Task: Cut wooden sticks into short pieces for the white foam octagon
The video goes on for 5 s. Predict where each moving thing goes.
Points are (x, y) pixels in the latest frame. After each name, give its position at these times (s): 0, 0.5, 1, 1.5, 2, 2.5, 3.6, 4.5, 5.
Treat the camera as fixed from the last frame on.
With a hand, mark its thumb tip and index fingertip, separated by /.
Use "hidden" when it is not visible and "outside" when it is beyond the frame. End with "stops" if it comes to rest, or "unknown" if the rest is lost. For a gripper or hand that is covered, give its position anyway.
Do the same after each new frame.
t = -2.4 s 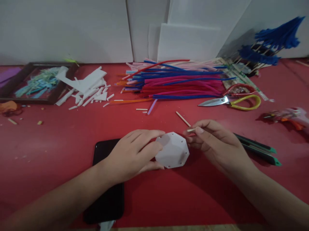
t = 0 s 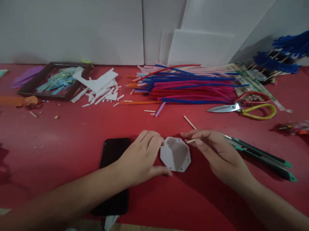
white foam octagon: (175, 155) (193, 158) (174, 155) (174, 151) stops
short wooden stick: (192, 141) (197, 138) (194, 139) (197, 151) (193, 153) (191, 156) stops
left hand: (174, 178)/(164, 147) (164, 158)/(166, 149) (169, 173)/(170, 133) (169, 176)/(168, 134) (167, 168)/(169, 135) (167, 168)/(169, 135) (167, 169)/(169, 135) (171, 169)/(172, 139) (171, 169)/(171, 130)
right hand: (195, 139)/(190, 140) (200, 135)/(197, 137) (197, 139)/(193, 139) (203, 151)/(197, 150) (196, 155)/(190, 155) (197, 156)/(189, 158) (195, 157)/(187, 161) (196, 155)/(193, 156) (196, 155)/(192, 157)

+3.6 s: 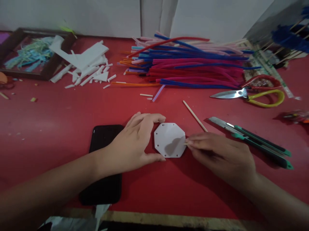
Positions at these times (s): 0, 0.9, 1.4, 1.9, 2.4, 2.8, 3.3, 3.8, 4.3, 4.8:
right hand: (192, 146)/(184, 149) (194, 143)/(190, 145) (193, 144)/(189, 146) (193, 144)/(188, 147) (193, 145)/(188, 146) (192, 143)/(188, 145) (192, 144)/(186, 146) (192, 144)/(185, 145) (192, 143)/(183, 144) (189, 144)/(185, 145)

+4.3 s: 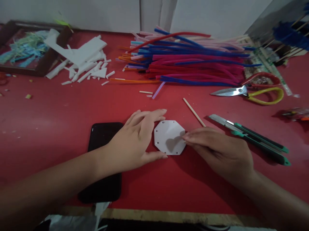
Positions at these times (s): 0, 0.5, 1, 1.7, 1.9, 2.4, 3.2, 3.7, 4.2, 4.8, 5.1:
short wooden stick: (186, 141) (186, 141) (186, 141) (186, 142) (185, 141) (187, 142) (191, 141) (188, 133) stops
left hand: (165, 156)/(167, 117) (164, 155)/(167, 117) (165, 156)/(167, 117) (165, 155)/(168, 116) (165, 155)/(168, 117) (165, 154)/(168, 118) (163, 152)/(171, 132) (167, 157)/(170, 115) stops
right hand: (191, 140)/(182, 141) (189, 142)/(185, 142) (189, 141)/(181, 142) (187, 140)/(186, 141) (189, 140)/(183, 141) (189, 144)/(185, 135) (197, 141)/(191, 141) (193, 132)/(189, 133) (192, 133)/(187, 132) (190, 132)/(186, 131) (193, 131)/(188, 130)

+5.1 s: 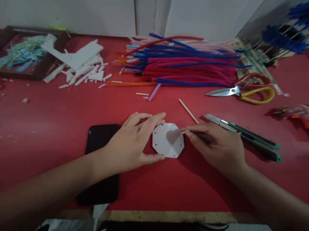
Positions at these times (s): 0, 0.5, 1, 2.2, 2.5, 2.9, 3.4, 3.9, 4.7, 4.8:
short wooden stick: (185, 132) (184, 132) (184, 133) (184, 133) (183, 133) (183, 133) (183, 133) (183, 133) (206, 122) (205, 122)
right hand: (189, 131)/(184, 130) (187, 133)/(183, 132) (185, 132)/(182, 133) (186, 133)/(182, 132) (186, 133)/(181, 134) (185, 134)/(181, 134) (184, 133)/(183, 135) (183, 134)/(181, 134) (206, 123)/(210, 120) (204, 123)/(206, 120)

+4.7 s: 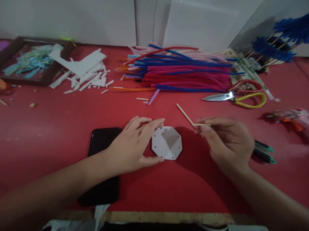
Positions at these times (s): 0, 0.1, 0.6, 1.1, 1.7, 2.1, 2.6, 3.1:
white foam octagon: (167, 143) (167, 143) (167, 143) (167, 143) (167, 143) (167, 143) (167, 143) (160, 129)
long wooden stick: (188, 117) (188, 117) (188, 117) (188, 117) (188, 117) (188, 117) (188, 117) (178, 124)
left hand: (163, 159)/(163, 122) (163, 160)/(163, 122) (176, 165)/(177, 163) (115, 98)/(114, 91) (116, 139)/(120, 119) (116, 139)/(124, 119) (142, 148)/(137, 115) (154, 142)/(164, 111)
right hand: (202, 127)/(205, 124) (200, 126)/(202, 124) (189, 164)/(182, 172) (193, 146)/(186, 145) (198, 139)/(191, 138) (211, 127)/(204, 124) (192, 128)/(189, 124) (193, 130)/(190, 132)

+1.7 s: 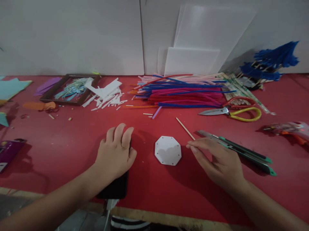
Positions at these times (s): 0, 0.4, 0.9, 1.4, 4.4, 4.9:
white foam octagon: (168, 151) (168, 151) (168, 151) (163, 138) hidden hidden
long wooden stick: (186, 130) (186, 130) (186, 130) (179, 134) (173, 94) (183, 95)
scissors with red and yellow handles: (230, 112) (230, 112) (230, 112) (230, 112) (197, 136) (202, 139)
left hand: (128, 145)/(131, 129) (128, 145)/(134, 130) (148, 154)/(145, 126) (159, 150)/(167, 123) (170, 107)/(174, 115) (173, 107)/(177, 116)
right hand: (194, 147)/(187, 145) (206, 137)/(199, 134) (192, 139)/(190, 135) (192, 140)/(192, 142) (190, 140)/(195, 146) (192, 147)/(198, 148)

